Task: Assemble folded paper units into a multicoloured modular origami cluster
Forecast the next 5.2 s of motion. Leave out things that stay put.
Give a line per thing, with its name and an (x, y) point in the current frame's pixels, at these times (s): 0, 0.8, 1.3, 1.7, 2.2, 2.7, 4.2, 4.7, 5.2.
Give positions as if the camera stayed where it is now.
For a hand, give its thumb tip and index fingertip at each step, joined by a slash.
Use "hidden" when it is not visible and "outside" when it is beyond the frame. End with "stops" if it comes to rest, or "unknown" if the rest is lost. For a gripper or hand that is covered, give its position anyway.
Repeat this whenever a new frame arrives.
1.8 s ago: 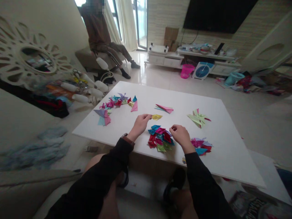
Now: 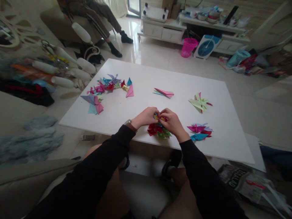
gold foil origami unit: (158, 117) (152, 119) (152, 126) (153, 124) (153, 127) stops
red foil origami unit: hidden hidden hidden hidden hidden hidden hidden (160, 102) (164, 111)
left hand: (157, 120)/(159, 119) (150, 118)/(150, 120) (150, 124)/(149, 125) (152, 124)/(150, 125) (152, 123)/(150, 124) (150, 121)/(149, 122) unknown
right hand: (159, 119)/(158, 120) (167, 111)/(166, 109) (168, 112)/(165, 111) (168, 112)/(165, 111) (168, 112)/(165, 112) (167, 113)/(164, 113) (170, 112)/(167, 113) (173, 108)/(172, 105) (163, 112)/(163, 113)

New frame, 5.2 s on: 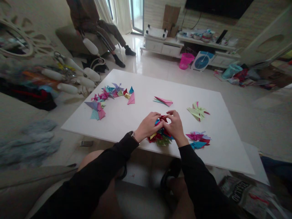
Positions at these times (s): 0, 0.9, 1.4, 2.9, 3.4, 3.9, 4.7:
red foil origami unit: (163, 118) (159, 136) stops
gold foil origami unit: (127, 96) (127, 96) (127, 96) (128, 96) (129, 96) (132, 101) (167, 120)
left hand: (163, 122)/(164, 119) (154, 116)/(157, 115) (154, 117)/(157, 115) (131, 98)/(130, 96) (129, 93)/(130, 95) (133, 102)/(134, 103) (163, 129)/(168, 129)
right hand: (162, 119)/(162, 120) (159, 138)/(160, 139) (158, 138)/(159, 138) (172, 121)/(171, 123) (175, 118)/(174, 121) (174, 119)/(172, 122) (169, 120)/(169, 121)

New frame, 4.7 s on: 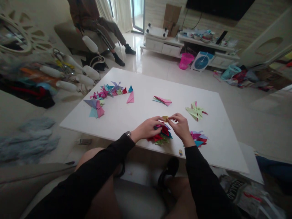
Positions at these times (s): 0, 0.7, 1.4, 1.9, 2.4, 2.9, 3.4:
gold foil origami unit: (165, 119) (164, 137) (164, 138) (166, 137) (167, 137) (164, 138) (164, 137)
left hand: (161, 128)/(166, 128) (152, 113)/(156, 111) (152, 115)/(156, 114) (159, 129)/(160, 124) (159, 144)/(166, 131) (161, 143)/(165, 130) (162, 146)/(164, 128)
right hand: (168, 119)/(167, 120) (167, 140)/(166, 141) (165, 139)/(163, 138) (168, 134)/(167, 134) (170, 135)/(168, 134) (166, 134)/(165, 134) (168, 132)/(167, 131)

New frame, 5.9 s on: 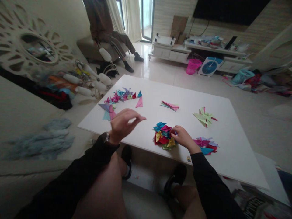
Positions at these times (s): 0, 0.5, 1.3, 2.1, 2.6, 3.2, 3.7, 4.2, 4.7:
light green origami unit: hidden hidden (134, 99) (166, 126) (166, 133) stops
left hand: (142, 119)/(138, 115) (123, 105)/(124, 103) (135, 104)/(136, 102) (164, 127)/(166, 127) (162, 118)/(163, 120) (157, 118)/(158, 118) unknown
right hand: (172, 134)/(171, 135) (171, 133)/(170, 135) (171, 129)/(169, 130) (169, 125)/(169, 125) (170, 134)/(169, 135) (172, 127)/(170, 128) (171, 126)/(170, 127) (176, 125)/(174, 126) (176, 124)/(176, 117)

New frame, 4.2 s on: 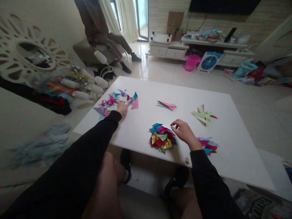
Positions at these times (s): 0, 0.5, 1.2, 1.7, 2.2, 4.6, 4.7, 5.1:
magenta foil origami unit: hidden (167, 124) (163, 119) (168, 120) (168, 126) stops
red foil origami unit: (128, 97) (128, 97) (128, 97) (128, 97) (128, 97) hidden hidden (167, 125)
left hand: (131, 103)/(127, 102) (165, 125)/(171, 125) (161, 117)/(163, 118) (153, 117)/(154, 114) (151, 114)/(152, 113) unknown
right hand: (172, 127)/(170, 127) (171, 125)/(171, 117) (164, 119)/(164, 119) (171, 121)/(170, 121) (172, 127)/(169, 127) (174, 123)/(172, 123) (175, 122)/(172, 122) (174, 119)/(172, 119)

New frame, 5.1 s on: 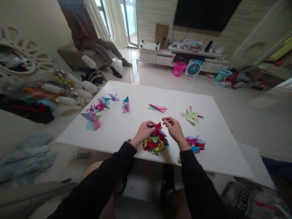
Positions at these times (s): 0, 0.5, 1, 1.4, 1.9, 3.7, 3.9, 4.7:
red foil origami unit: (158, 127) (155, 124) (160, 124) (168, 130) (165, 131) stops
lavender paper crane: (125, 106) (125, 106) (125, 106) (125, 106) (125, 106) hidden (128, 106) (161, 120)
left hand: (156, 128)/(157, 127) (155, 128)/(156, 124) (155, 125)/(155, 119) (150, 121)/(151, 116) (150, 121)/(150, 117) unknown
right hand: (164, 120)/(162, 120) (158, 126)/(157, 126) (163, 125)/(163, 126) (171, 131)/(170, 131) (167, 130)/(168, 131) (165, 127)/(164, 128) (164, 126)/(164, 126) (161, 119)/(162, 121)

